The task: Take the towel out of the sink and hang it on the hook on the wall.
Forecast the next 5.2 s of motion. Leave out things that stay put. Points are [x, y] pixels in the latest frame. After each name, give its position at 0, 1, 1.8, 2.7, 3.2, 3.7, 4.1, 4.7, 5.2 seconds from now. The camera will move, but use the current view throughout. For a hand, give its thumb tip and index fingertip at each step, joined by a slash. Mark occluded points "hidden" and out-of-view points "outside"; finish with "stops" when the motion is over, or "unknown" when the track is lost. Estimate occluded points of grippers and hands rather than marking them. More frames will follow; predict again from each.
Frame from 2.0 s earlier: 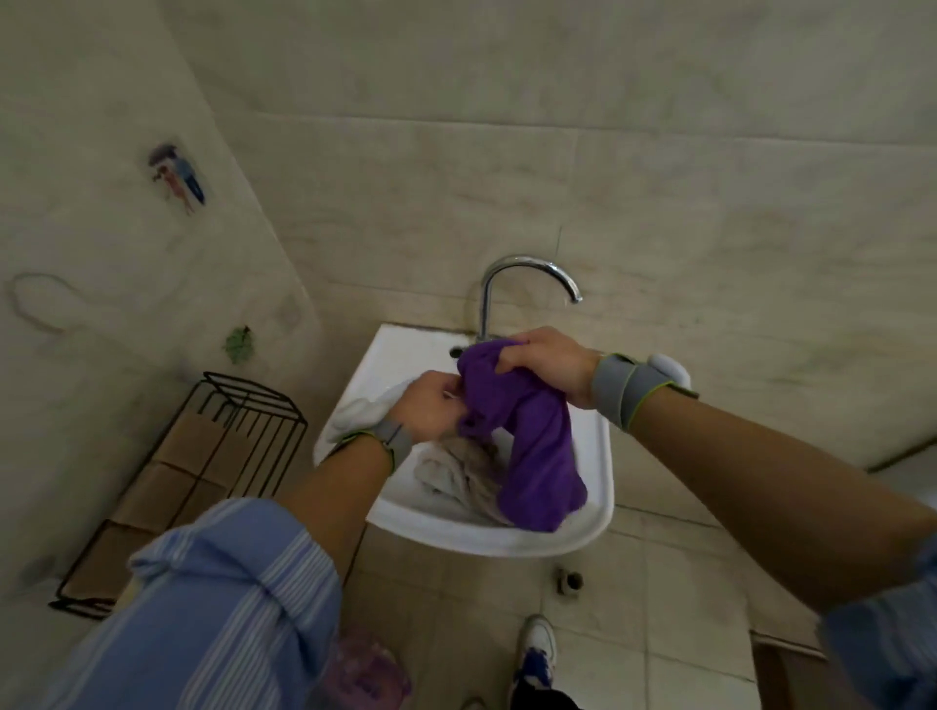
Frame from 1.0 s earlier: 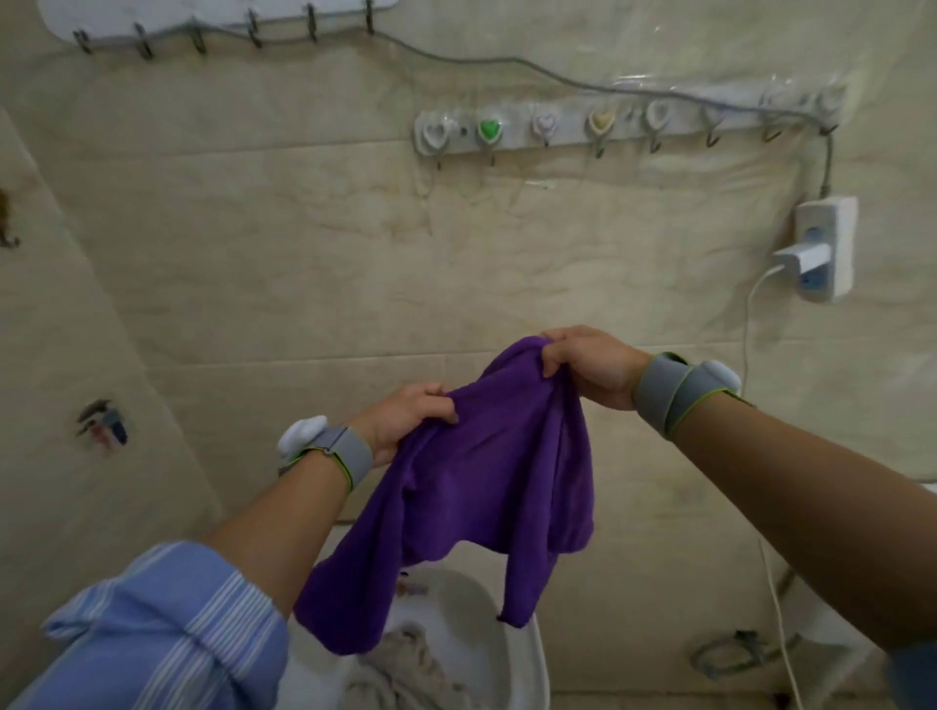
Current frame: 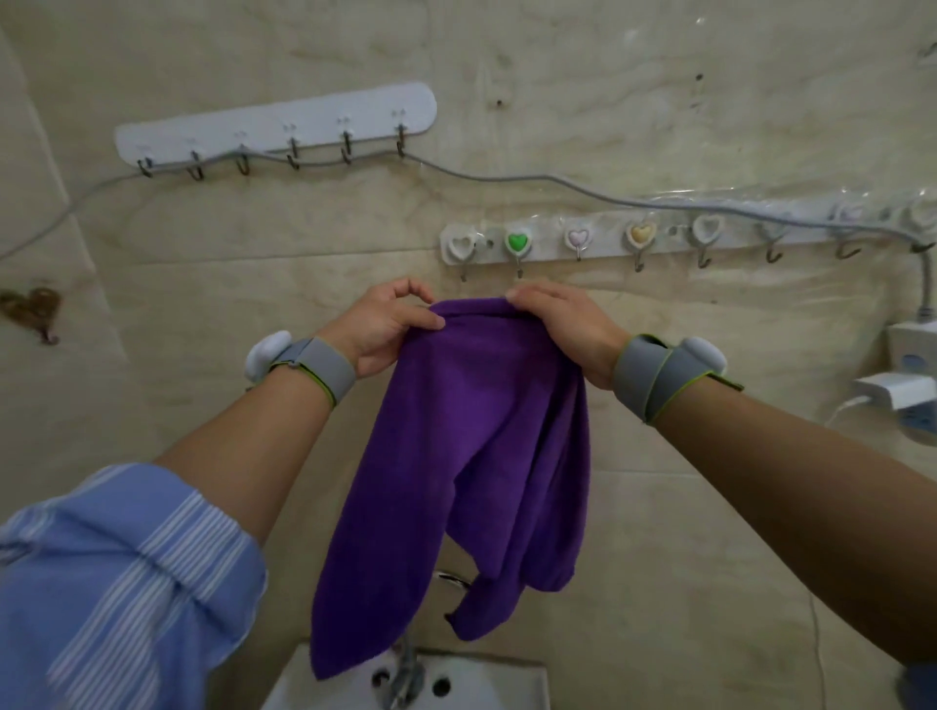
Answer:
purple towel: [461, 454] [475, 457] [490, 492] stops
beige towel: outside outside outside outside [414, 709] [467, 606] [507, 478] [504, 408] [506, 427]
left hand: [442, 327]/[432, 300] [429, 381]/[423, 381] outside outside [384, 652]/[387, 640] [454, 522]/[448, 526] [496, 380]/[487, 354] [507, 269]/[498, 261] [493, 342]/[504, 311]
right hand: [511, 302]/[499, 311] [485, 344]/[480, 321] outside outside [440, 674]/[453, 661] [486, 531]/[495, 523] [524, 353]/[520, 350] [531, 251]/[519, 241] [537, 291]/[539, 300]

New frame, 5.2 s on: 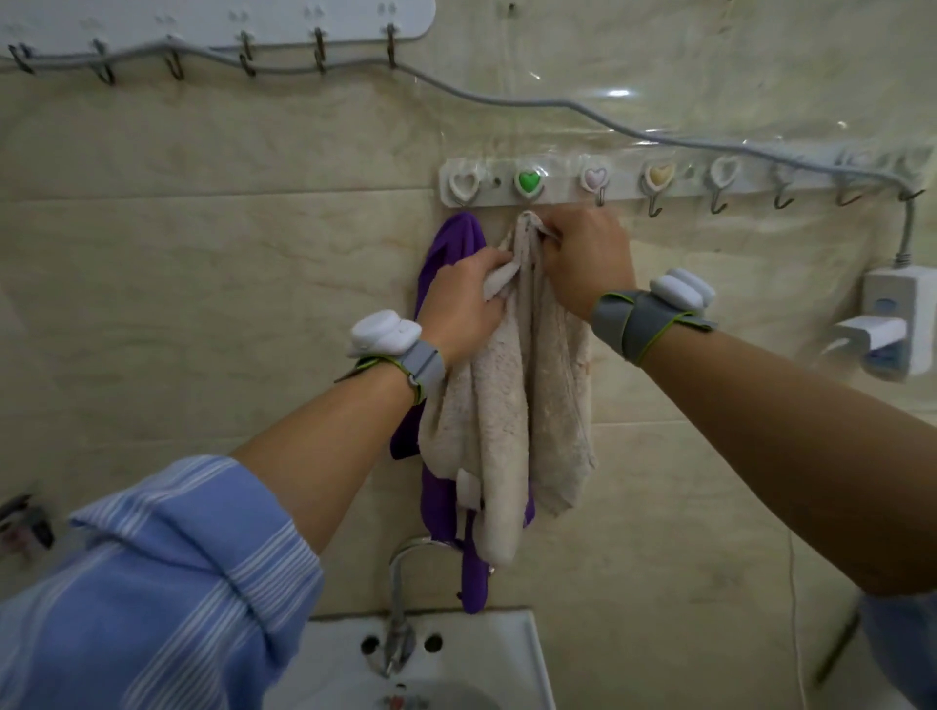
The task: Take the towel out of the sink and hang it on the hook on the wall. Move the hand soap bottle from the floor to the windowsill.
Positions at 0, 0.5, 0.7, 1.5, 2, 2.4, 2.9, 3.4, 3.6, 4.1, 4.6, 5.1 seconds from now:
beige towel: [512, 384] [528, 420] [528, 420] hidden hidden hidden hidden hidden hidden hidden hidden hidden
left hand: [502, 292]/[510, 257] [469, 442]/[482, 429] [419, 495]/[426, 492] outside unknown
right hand: [551, 234]/[548, 245] [517, 321]/[504, 287] [474, 372]/[458, 350] outside unknown

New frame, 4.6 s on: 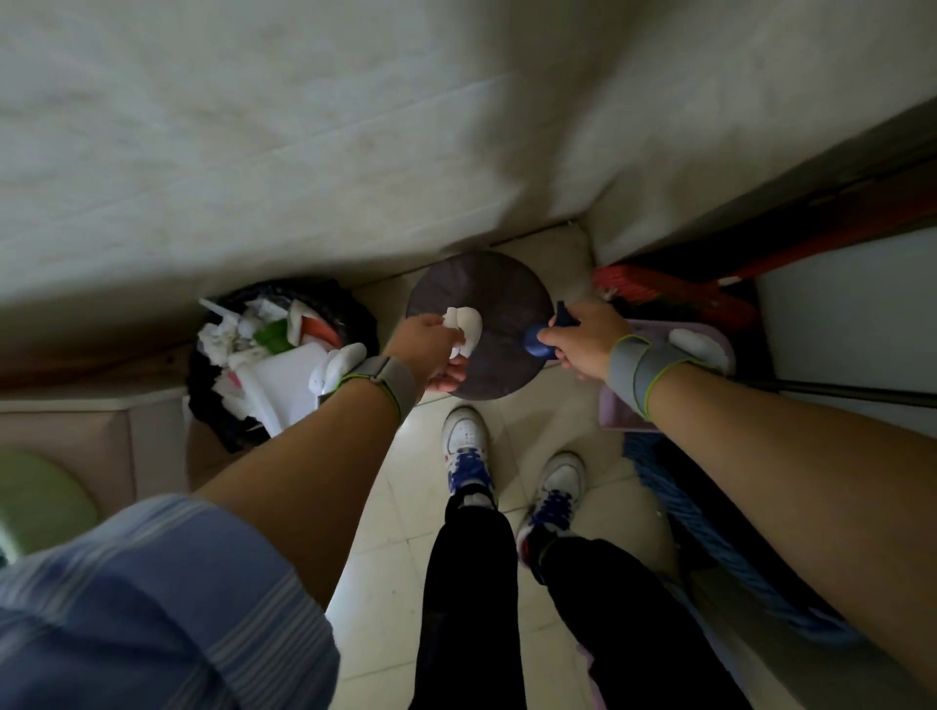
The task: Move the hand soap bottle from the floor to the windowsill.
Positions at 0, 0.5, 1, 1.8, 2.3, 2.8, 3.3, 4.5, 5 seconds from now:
white pump soap bottle: [463, 331] [400, 394] outside outside outside hidden hidden hidden hidden
dark blue pump bottle: [545, 340] [515, 366] outside hidden hidden hidden hidden hidden hidden
left hand: [460, 336]/[461, 324] [344, 468]/[331, 479] unknown
right hand: [539, 334]/[548, 336] [495, 417]/[520, 384] unknown

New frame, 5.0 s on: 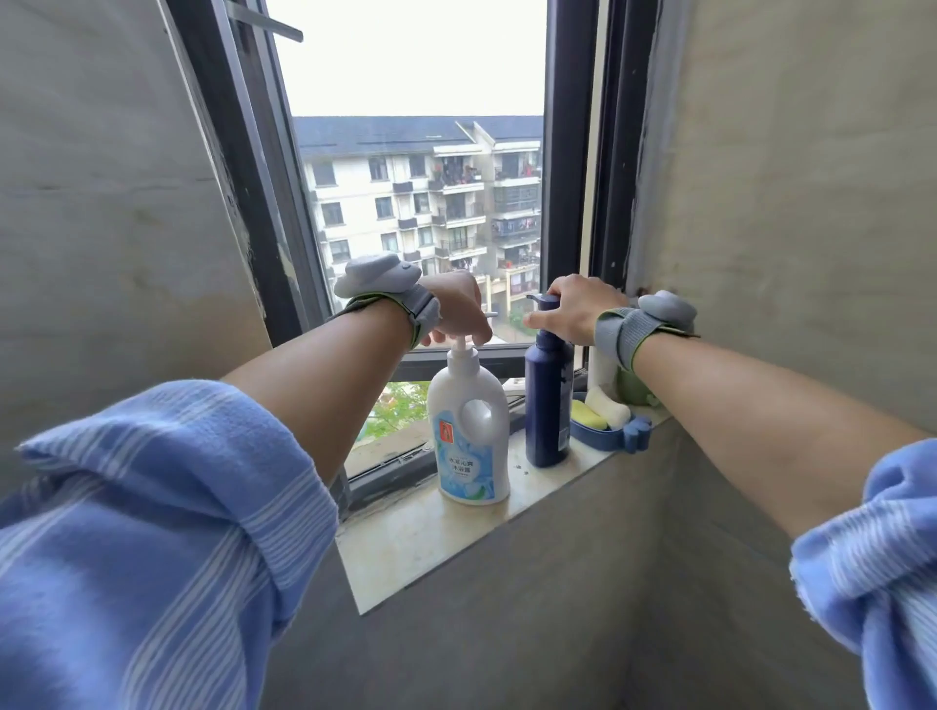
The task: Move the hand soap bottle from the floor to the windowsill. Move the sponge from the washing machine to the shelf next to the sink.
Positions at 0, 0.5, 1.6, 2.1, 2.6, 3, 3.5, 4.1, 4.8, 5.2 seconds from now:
left hand: [483, 337]/[469, 333] [513, 337]/[502, 337] unknown
right hand: [523, 315]/[548, 311] [584, 373]/[599, 354] unknown

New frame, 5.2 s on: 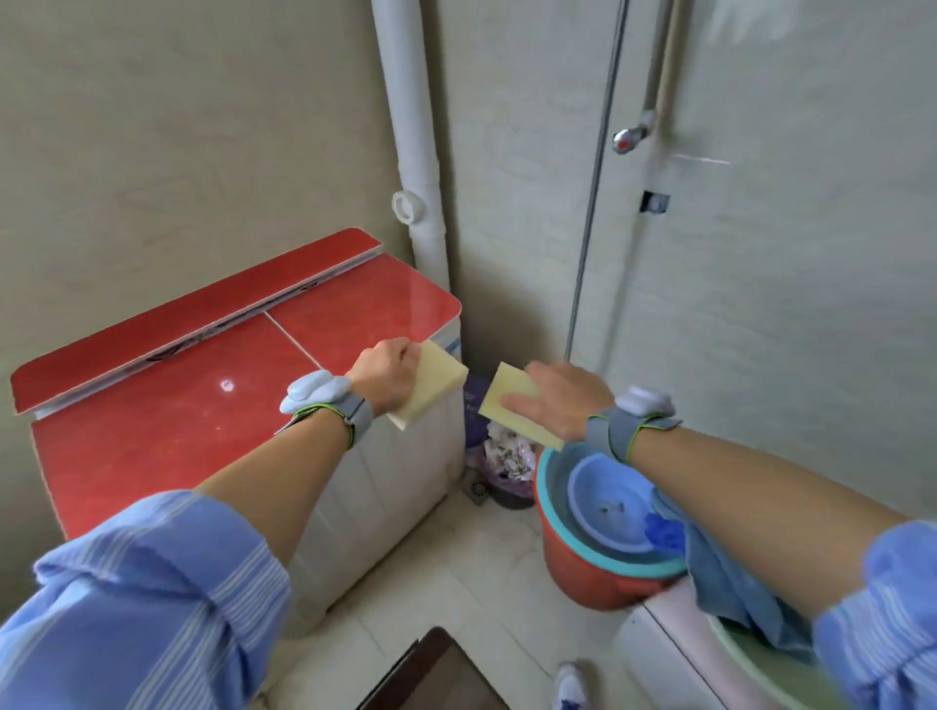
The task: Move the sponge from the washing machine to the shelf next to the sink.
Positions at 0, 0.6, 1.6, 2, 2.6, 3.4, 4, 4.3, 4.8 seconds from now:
yellow sponge: [429, 382] outside hidden hidden hidden hidden hidden hidden hidden
yellow sponge: [514, 403] outside hidden hidden hidden hidden hidden hidden hidden
left hand: [414, 345]/[416, 369] outside unknown
right hand: [504, 399]/[539, 391] outside unknown

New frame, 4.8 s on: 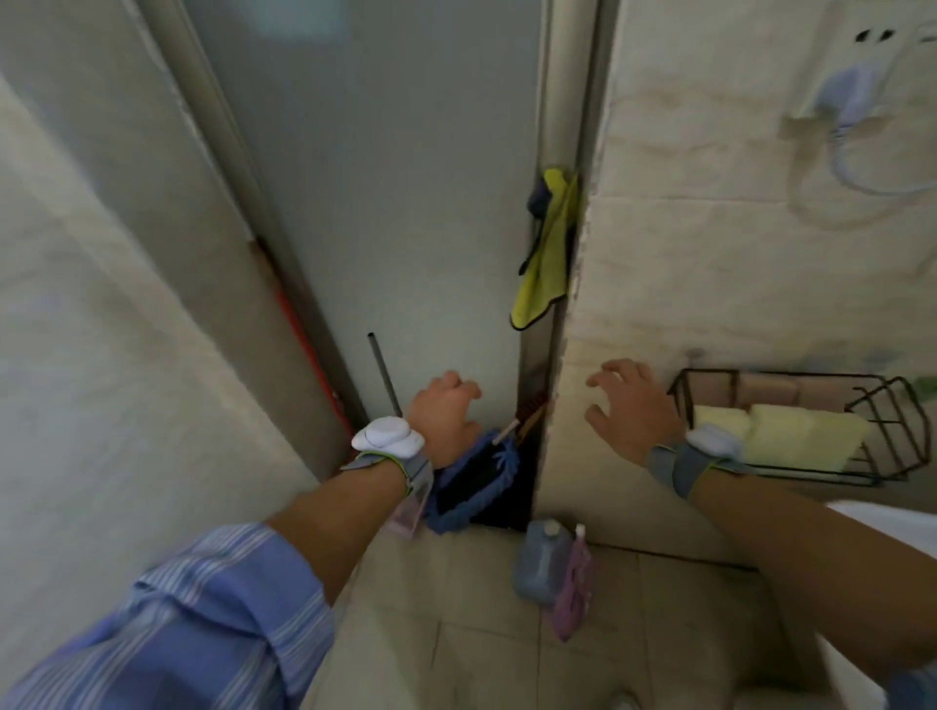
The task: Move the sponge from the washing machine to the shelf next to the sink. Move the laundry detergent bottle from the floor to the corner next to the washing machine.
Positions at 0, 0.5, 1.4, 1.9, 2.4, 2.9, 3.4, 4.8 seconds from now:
light blue detergent jug: [542, 561] [542, 561] [542, 561] [542, 561] [542, 553] [511, 581] [398, 635] hidden
pink detergent refill pouch: [572, 587] [572, 587] [572, 587] [581, 587] [586, 588] [578, 580] [497, 575] outside
left hand: [476, 422]/[478, 391] [399, 505]/[397, 482] [518, 581]/[514, 577] [535, 583]/[531, 568] [546, 567]/[542, 560] [510, 589]/[499, 583] [398, 640]/[385, 641] unknown
right hand: [592, 406]/[593, 384] [526, 477]/[529, 461] [569, 552]/[576, 563] [583, 562]/[589, 565] [591, 580]/[593, 586] [578, 563]/[584, 570] [498, 563]/[512, 569] outside

